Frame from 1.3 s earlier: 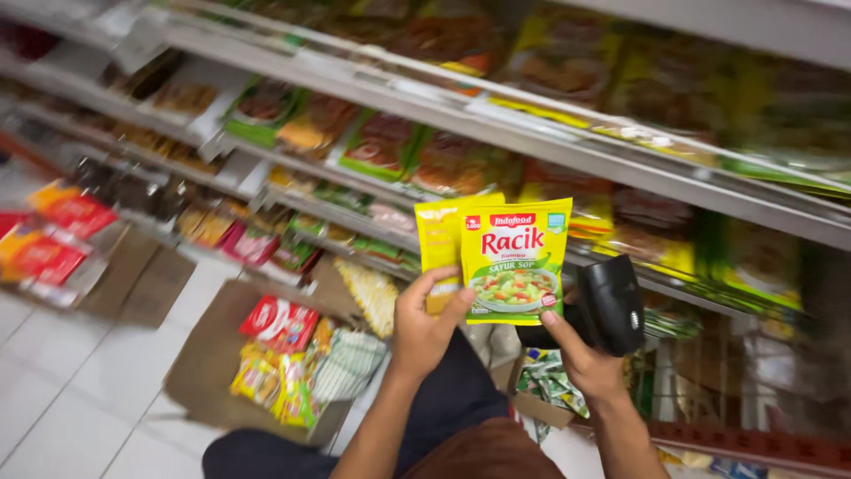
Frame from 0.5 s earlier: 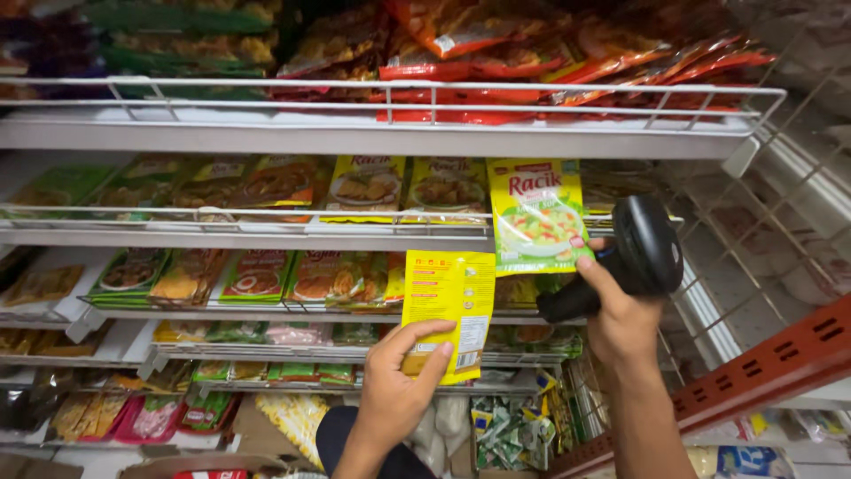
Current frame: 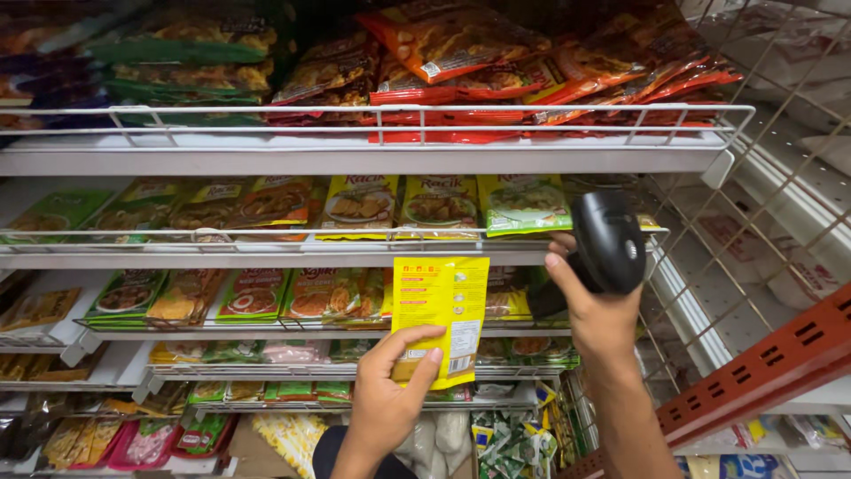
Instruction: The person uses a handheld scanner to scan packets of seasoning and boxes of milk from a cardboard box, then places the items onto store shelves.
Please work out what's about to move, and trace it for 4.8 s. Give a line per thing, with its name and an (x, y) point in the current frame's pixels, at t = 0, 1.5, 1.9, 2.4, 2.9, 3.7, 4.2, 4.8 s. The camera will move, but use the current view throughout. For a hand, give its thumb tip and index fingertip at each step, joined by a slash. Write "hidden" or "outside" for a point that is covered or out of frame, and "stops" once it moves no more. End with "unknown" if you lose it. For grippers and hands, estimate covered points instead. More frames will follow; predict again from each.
black handheld barcode scanner: (602, 247) (523, 314) (529, 306) (461, 251) (403, 238) (244, 426) outside outside
yellow Racik tempe seasoning packet: (439, 321) (467, 296) (438, 291) (365, 227) (350, 202) hidden hidden hidden
left hand: (436, 353)/(438, 331) (459, 369)/(452, 351) (431, 359)/(419, 342) (359, 285)/(351, 267) (349, 244)/(335, 224) (209, 472)/(198, 457) outside outside
right hand: (549, 259)/(576, 223) (506, 318)/(479, 302) (483, 328)/(491, 303) (420, 280)/(433, 237) (382, 262)/(388, 229) (234, 462)/(225, 445) outside outside

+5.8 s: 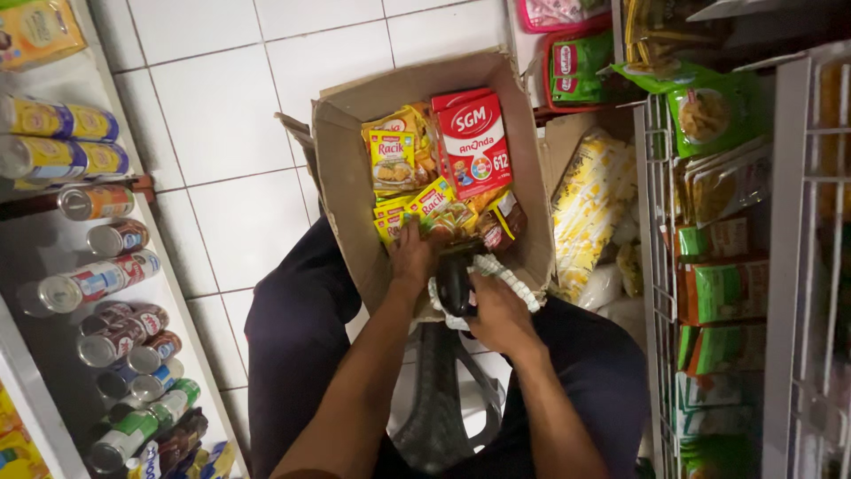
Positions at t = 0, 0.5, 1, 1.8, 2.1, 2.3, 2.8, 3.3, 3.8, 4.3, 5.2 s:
black handheld barcode scanner: (453, 281) (493, 259) (530, 245) (505, 221) (522, 217) (528, 213) (516, 231) (504, 318) (578, 332) (528, 344) (505, 282)
green and white checkered cloth: (499, 282) (479, 305) (494, 290) (476, 254) (482, 251) (484, 254) (476, 272) (498, 457) (527, 448) outside (506, 328)
red SGM Ananda 6-12 milk box: (473, 141) (473, 141) (473, 141) (477, 140) (440, 156) (443, 181) (444, 216) (446, 286) (462, 322) (459, 334) (426, 303)
left hand: (436, 246)/(433, 232) (441, 244)/(442, 240) (459, 241)/(451, 238) (482, 175)/(448, 157) (441, 178)/(425, 168) (439, 198)/(434, 187) (457, 227)/(458, 228) (436, 295)/(436, 261) (426, 300)/(439, 285) (432, 322)/(458, 309) (400, 302)/(424, 287)
right hand: (468, 318)/(470, 276) (480, 292)/(497, 259) (504, 270)/(517, 260) (479, 240)/(498, 230) (492, 232)/(516, 214) (497, 230)/(524, 210) (481, 252)/(501, 240) (475, 336)/(502, 305) (530, 353)/(549, 310) (484, 365)/(495, 349) (504, 314)/(506, 285)

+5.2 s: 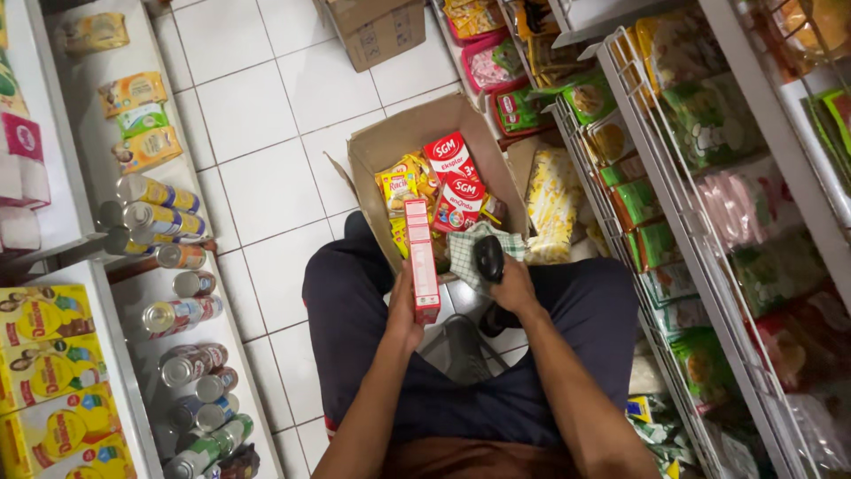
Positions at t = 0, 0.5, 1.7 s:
black handheld barcode scanner: (488, 258) (495, 257) (461, 228)
red SGM Ananda 6-12 milk box: (422, 259) (423, 261) (444, 225)
left hand: (404, 266)/(422, 261) (420, 274)/(447, 269) (437, 236)/(420, 227)
right hand: (493, 284)/(489, 261) (478, 273)/(483, 267) (459, 255)/(476, 222)

